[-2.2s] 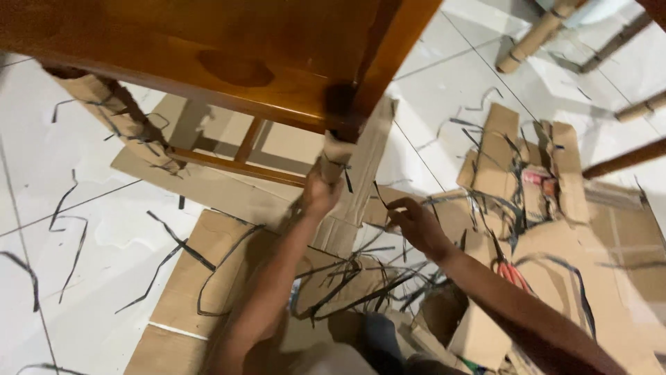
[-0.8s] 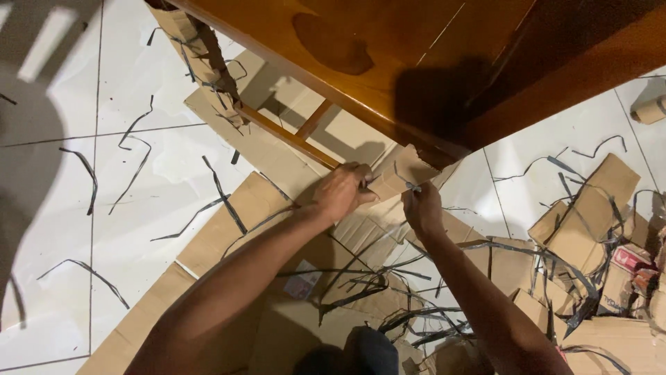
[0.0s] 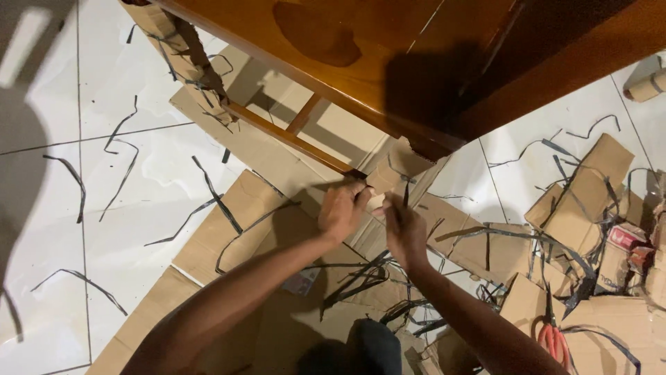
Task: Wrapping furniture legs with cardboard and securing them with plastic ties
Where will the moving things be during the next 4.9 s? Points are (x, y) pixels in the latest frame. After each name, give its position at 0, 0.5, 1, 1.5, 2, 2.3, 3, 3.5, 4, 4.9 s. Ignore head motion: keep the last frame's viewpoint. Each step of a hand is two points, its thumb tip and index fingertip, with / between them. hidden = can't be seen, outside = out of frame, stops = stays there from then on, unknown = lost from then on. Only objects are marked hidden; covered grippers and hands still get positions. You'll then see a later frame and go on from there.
black plastic tie: (383, 255) (376, 215) (377, 225) (372, 217) (362, 214) (362, 202) (351, 223) (358, 207) (364, 204) (357, 203)
left hand: (372, 190)/(370, 198) (377, 200)/(379, 201) (377, 211)/(378, 213) (370, 213)/(373, 210) (372, 226)/(373, 214) (365, 199)/(366, 192) (372, 200)/(370, 202) (373, 201)/(370, 205) (371, 203)/(368, 202) (365, 203)/(366, 201)
right hand: (386, 206)/(380, 198) (374, 223)/(369, 216) (375, 220)/(371, 223) (374, 239)/(371, 235) (369, 199)/(377, 202) (374, 207)/(376, 212) (381, 212)/(382, 218) (375, 201)/(390, 197) (374, 203)/(383, 192) (387, 198)/(387, 199)

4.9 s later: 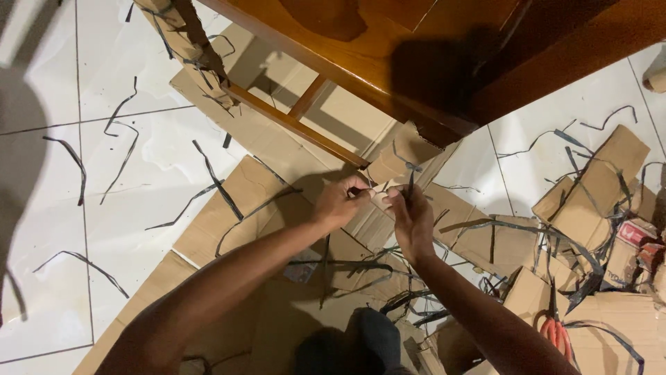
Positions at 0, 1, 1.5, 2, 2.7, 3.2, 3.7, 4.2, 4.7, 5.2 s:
black plastic tie: (359, 193) (371, 177) (369, 176) (374, 178) (370, 173) (369, 178) (376, 182) (387, 185) stops
left hand: (368, 193)/(368, 190) (374, 150)/(366, 166) (378, 149)/(371, 162) (383, 152)/(375, 154) (357, 175)/(360, 181) (360, 193)/(374, 183) (366, 203)/(378, 189) (375, 212)/(391, 192) (368, 207)/(386, 193) (362, 207)/(383, 188)
right hand: (390, 187)/(390, 189) (387, 197)/(392, 193) (379, 202)/(367, 192) (390, 206)/(380, 205) (399, 196)/(388, 197) (401, 194)/(389, 191) (397, 184)/(392, 178) (396, 190)/(392, 192) (399, 203)/(390, 195) (403, 201)/(392, 191)

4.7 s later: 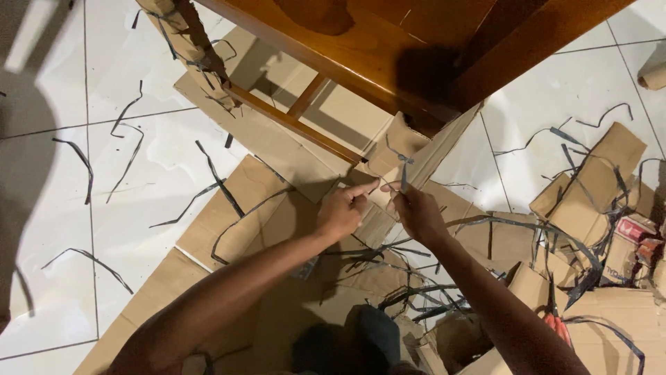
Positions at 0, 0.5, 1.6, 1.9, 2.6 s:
left hand: (364, 200)/(381, 187) (358, 201)/(379, 182) (375, 184)/(379, 185) (370, 180)/(377, 180) (367, 177)/(372, 180)
right hand: (395, 198)/(386, 190) (397, 194)/(387, 185) (386, 184)/(382, 183) (383, 185)/(382, 191) (391, 184)/(385, 188)

